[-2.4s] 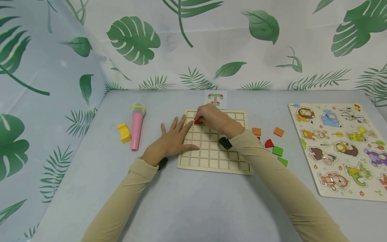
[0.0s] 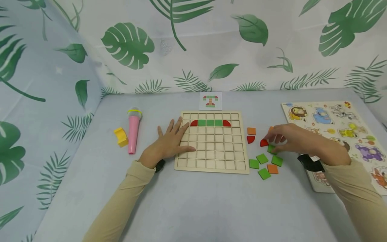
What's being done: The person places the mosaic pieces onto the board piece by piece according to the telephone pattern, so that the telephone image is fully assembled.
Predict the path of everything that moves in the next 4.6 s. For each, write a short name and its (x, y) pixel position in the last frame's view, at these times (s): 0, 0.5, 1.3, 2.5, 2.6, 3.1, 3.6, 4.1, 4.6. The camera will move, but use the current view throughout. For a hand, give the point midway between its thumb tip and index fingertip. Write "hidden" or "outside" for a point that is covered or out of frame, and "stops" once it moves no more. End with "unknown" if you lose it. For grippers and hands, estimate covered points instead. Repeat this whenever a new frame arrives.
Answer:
green square tile: (272, 149) (272, 148) (273, 148) (227, 129) stops
right hand: (273, 148) (274, 145) (277, 150) (232, 128) stops

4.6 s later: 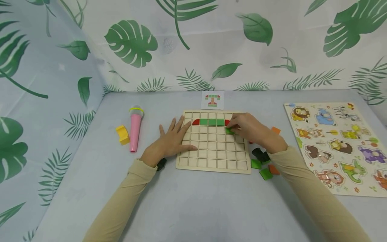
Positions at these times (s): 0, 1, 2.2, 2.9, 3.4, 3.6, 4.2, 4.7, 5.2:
green square tile: (279, 161) (279, 161) (277, 160) (254, 142) (210, 130) (204, 128) (195, 127) stops
right hand: (235, 131) (279, 154) (280, 162) (259, 143) (216, 131) (210, 129) (201, 126) stops

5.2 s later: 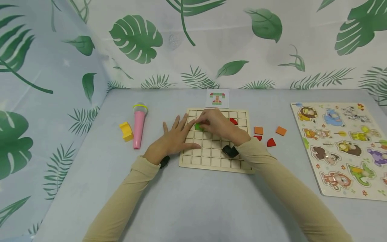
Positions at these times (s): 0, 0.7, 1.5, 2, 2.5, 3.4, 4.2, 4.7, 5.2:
orange square tile: (258, 130) (258, 130) (258, 130) (258, 130) (258, 131) (259, 130) (255, 124) (220, 119) (216, 126)
right hand: (203, 125) (204, 126) (217, 126) (259, 129) (264, 130) (264, 130) (259, 125) (225, 119) (221, 125)

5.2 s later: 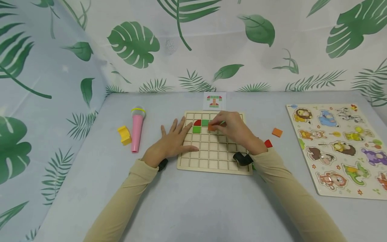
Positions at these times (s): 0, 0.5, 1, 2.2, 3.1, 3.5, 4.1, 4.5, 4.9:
right hand: (217, 127) (219, 128) (220, 129) (219, 129) (237, 113) (263, 114) (281, 131) stops

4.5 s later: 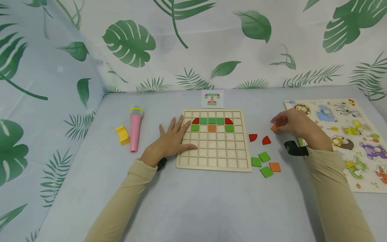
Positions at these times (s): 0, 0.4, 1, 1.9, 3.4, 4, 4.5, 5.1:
orange square tile: (275, 127) (275, 127) (264, 123) (212, 133) stops
right hand: (281, 128) (280, 128) (266, 124) (218, 132) (217, 134) (220, 136) (242, 144) (275, 163)

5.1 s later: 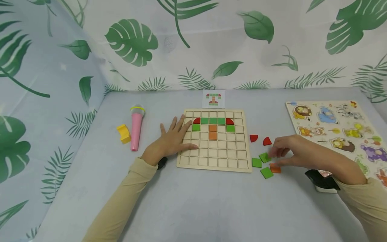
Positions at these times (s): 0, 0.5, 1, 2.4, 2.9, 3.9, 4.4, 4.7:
orange square tile: (275, 168) (275, 168) (276, 167) (216, 145) (212, 143) stops
right hand: (276, 164) (279, 170) (280, 170) (223, 144) (218, 142) (217, 143) (218, 144) (220, 146)

